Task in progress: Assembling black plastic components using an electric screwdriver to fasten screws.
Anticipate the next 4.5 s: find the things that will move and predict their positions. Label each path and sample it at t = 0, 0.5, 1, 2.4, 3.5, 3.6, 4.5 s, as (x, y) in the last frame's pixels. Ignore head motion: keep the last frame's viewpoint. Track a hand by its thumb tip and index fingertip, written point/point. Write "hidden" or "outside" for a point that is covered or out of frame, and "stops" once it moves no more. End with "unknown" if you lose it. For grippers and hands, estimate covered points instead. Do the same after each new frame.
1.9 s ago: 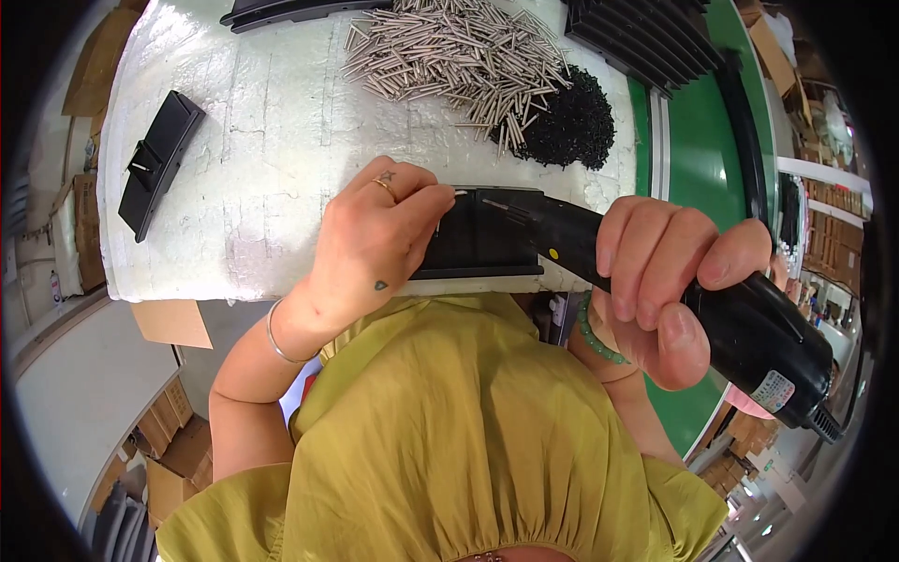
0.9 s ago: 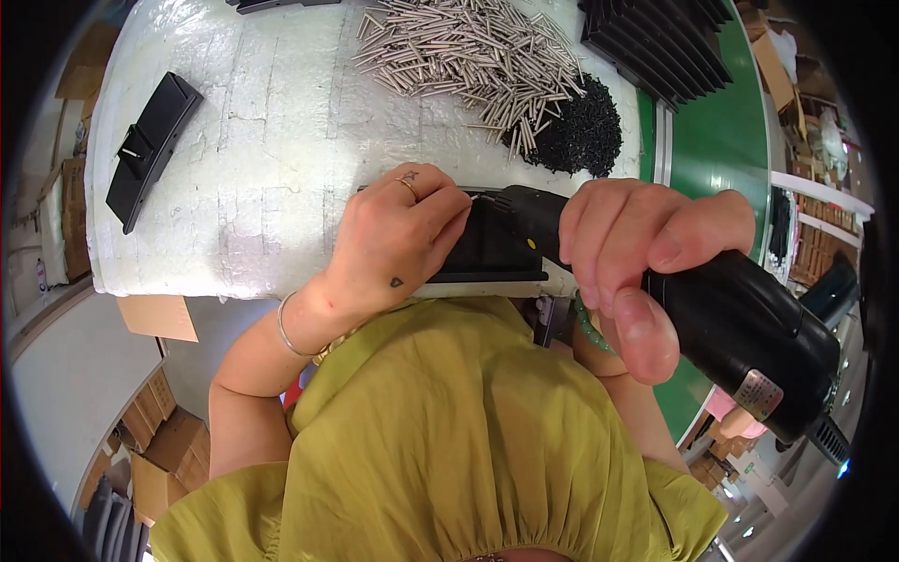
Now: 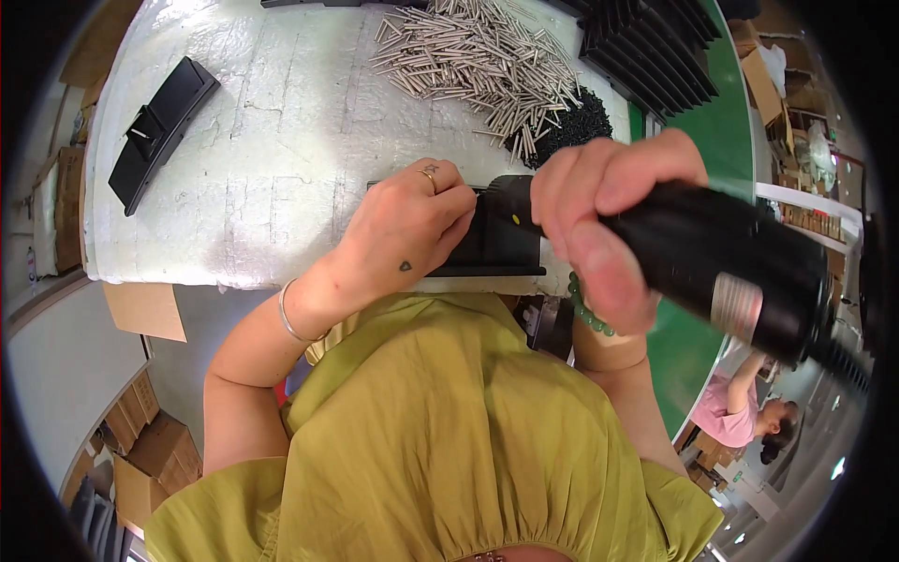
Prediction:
black electric screwdriver: (674, 246) (748, 272) (713, 241) (706, 224) (753, 289) (748, 295) (723, 308)
black plastic panel: (468, 236) (341, 117) (158, 95) (150, 127) stops
black plastic panel: outside outside outside (448, 218) (457, 225) stops
left hand: (466, 213)/(459, 207) (274, 147)/(369, 89) (182, 160)/(153, 89) (408, 243)/(456, 165) (581, 135)/(589, 149) (579, 140)/(587, 155) (476, 136)/(481, 130)
right hand: (574, 229)/(618, 180) (775, 290)/(803, 245) (739, 245)/(749, 213) (699, 207)/(714, 183) (775, 343)/(808, 314) (775, 358)/(803, 323) (744, 356)/(781, 331)

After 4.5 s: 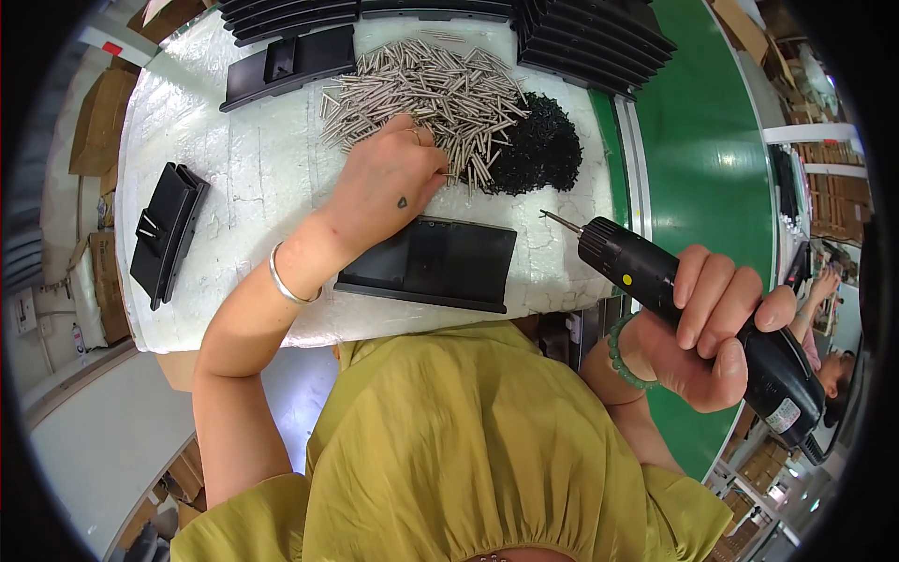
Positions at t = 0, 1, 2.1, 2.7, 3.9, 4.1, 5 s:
black electric screwdriver: (695, 306) (561, 269) (510, 249) (679, 211) (684, 311) (682, 312) (598, 287)
black plastic panel: (428, 261) (428, 261) (428, 261) (448, 269) (441, 271) stops
small silver spring: hidden (409, 231) (421, 235) hidden (440, 253) (440, 253) hidden
left hand: (437, 178)/(439, 171) (407, 237)/(406, 230) (415, 242)/(411, 236) (457, 311)/(472, 234) (436, 164)/(429, 154) (439, 159)/(430, 152) (431, 251)/(443, 242)
right hand: (727, 360)/(779, 317) (532, 296)/(588, 222) (409, 260)/(441, 201) (659, 193)/(675, 159) (700, 346)/(738, 299) (692, 348)/(732, 301) (592, 322)/(632, 253)

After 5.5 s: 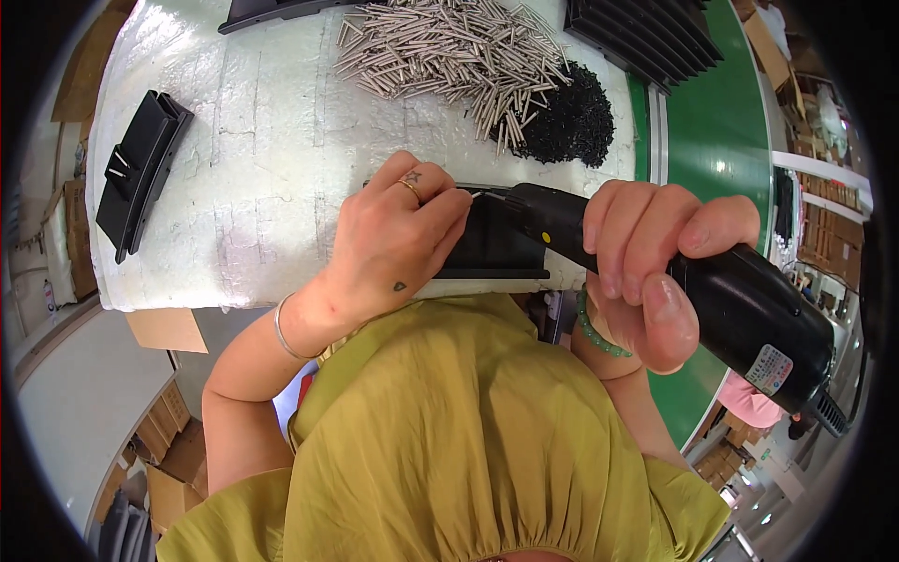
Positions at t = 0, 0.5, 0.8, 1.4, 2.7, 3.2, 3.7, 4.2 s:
black electric screwdriver: (671, 270) (653, 274) (645, 264) (647, 71) (718, 311) (735, 293) (710, 281) (637, 230)
black plastic panel: (466, 236) (466, 236) (466, 236) (456, 244) (429, 216) stops
left hand: (453, 210)/(460, 203) (458, 213)/(467, 205) (462, 221)/(457, 218) (444, 288)/(472, 210) (494, 230)/(495, 214) (478, 152)/(485, 146) (399, 184)/(407, 167) (390, 196)/(391, 186)
right hand: (646, 300)/(700, 238) (597, 309)/(664, 253) (568, 275)/(632, 218) (600, 51)/(602, 4) (755, 420)/(806, 363) (758, 341)/(797, 300) (719, 326)/(764, 269) (609, 259)/(664, 169)

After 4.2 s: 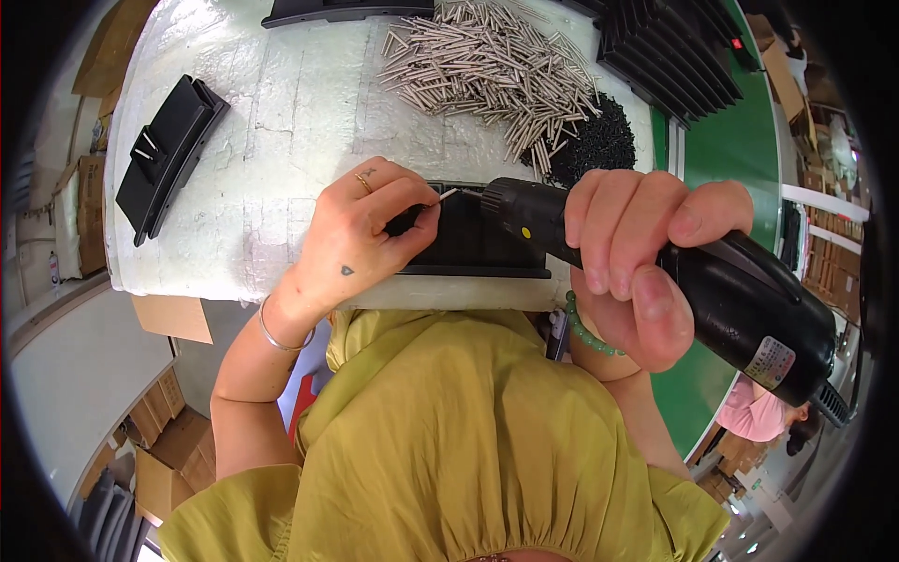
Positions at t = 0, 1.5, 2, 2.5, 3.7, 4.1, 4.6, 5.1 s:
black electric screwdriver: (667, 267) (752, 255) (710, 231) (743, 321) (732, 333) (725, 330) (687, 320) (675, 312)
black plastic panel: (458, 233) (474, 234) (497, 256) (491, 263) stops
small silver spring: (447, 194) hidden hidden hidden (493, 243) stops
small silver spring: hidden hidden hidden hidden hidden (498, 186) (492, 222) (493, 225)
left hand: (425, 208)/(429, 199) (462, 270)/(487, 190) (491, 291)/(526, 206) (544, 215)/(561, 202) (514, 169)/(522, 163) (499, 198)/(504, 193) (471, 228)/(481, 223) (475, 231)/(477, 227)
right hand: (642, 289)/(694, 219) (742, 243)/(771, 199) (689, 213)/(715, 179) (768, 368)/(813, 323) (736, 367)/(777, 331) (728, 365)/(769, 331) (669, 361)/(722, 314) (647, 341)/(702, 294)

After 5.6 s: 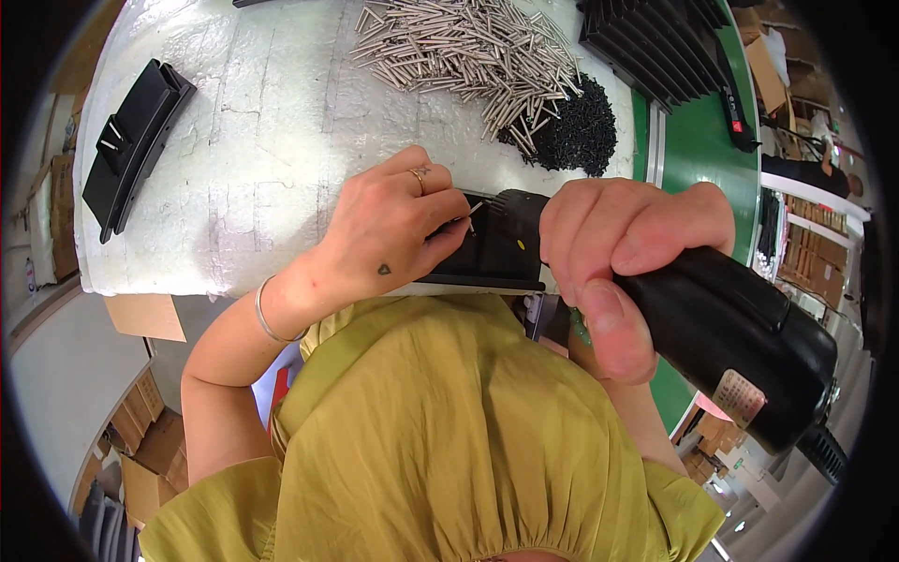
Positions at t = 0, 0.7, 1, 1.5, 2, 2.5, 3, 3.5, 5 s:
black electric screwdriver: (669, 288) (744, 286) (725, 271) (731, 285) (735, 432) (740, 492) (676, 550) (728, 296) (732, 275)
black plastic panel: (131, 146) (131, 146) (131, 146) (156, 107) (719, 239) (713, 355) stops
black plastic panel: (150, 156) (150, 156) (150, 156) (170, 119) (698, 246) (707, 343) stops
black plastic panel: (466, 246) (230, 77) (75, 104) (138, 95) (739, 228) (715, 367) stops
black plastic panel: outside outside outside outside outside outside outside outside (467, 232)
small silver spring: (390, 191) (206, 141) hidden hidden hidden hidden hidden hidden hidden
small silver spring: (475, 209) (229, 97) hidden hidden hidden hidden hidden hidden hidden
left hand: (458, 223)/(453, 216) (168, 121)/(301, 68) (107, 118)/(78, 84) (149, 181)/(113, 88) (630, 214)/(707, 167) (655, 292)/(699, 283) (309, 6)/outside (282, 73)/outside (548, 211)/(567, 179)
right hand: (570, 291)/(638, 240) (770, 303)/(792, 267) (747, 277)/(760, 245) (748, 287)/(764, 251) (716, 432)/(741, 417) (699, 528)/(738, 522) outside (734, 299)/(762, 261) (730, 257)/(752, 238)

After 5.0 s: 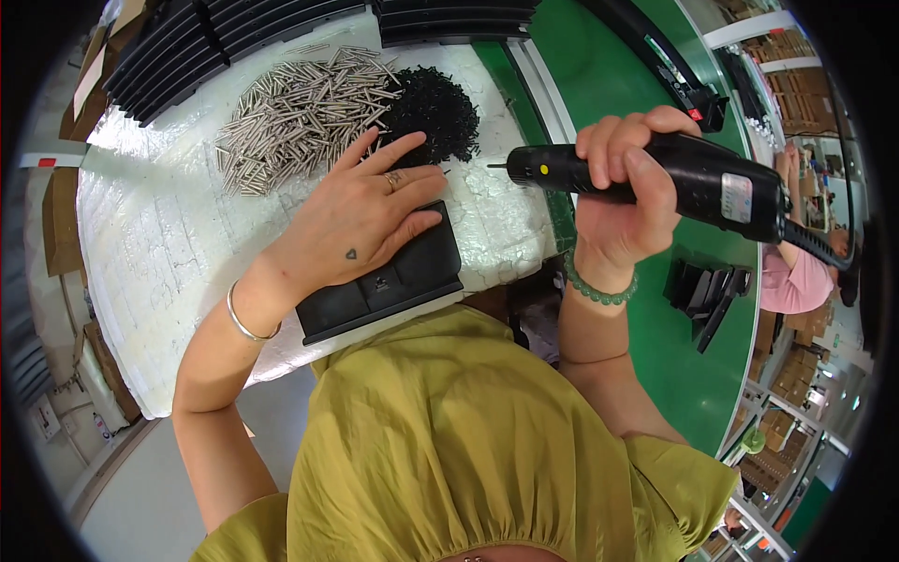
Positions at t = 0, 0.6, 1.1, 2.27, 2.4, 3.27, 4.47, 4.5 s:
black electric screwdriver: (653, 173) (645, 161) (675, 200) (629, 273) (631, 268) (464, 292) (311, 290) (308, 294)
left hand: (431, 222)/(439, 180) (451, 180)/(450, 163) (451, 155)/(456, 148) (353, 172)/(370, 158) (354, 173)/(370, 159) (338, 264)/(335, 252) (370, 276)/(364, 273) (371, 276)/(365, 273)
right hand: (634, 153)/(654, 109) (631, 139)/(649, 96) (707, 205)/(740, 134) (673, 332)/(754, 263) (674, 328)/(751, 257) (466, 361)/(521, 273) (301, 323)/(285, 259) (298, 327)/(283, 262)

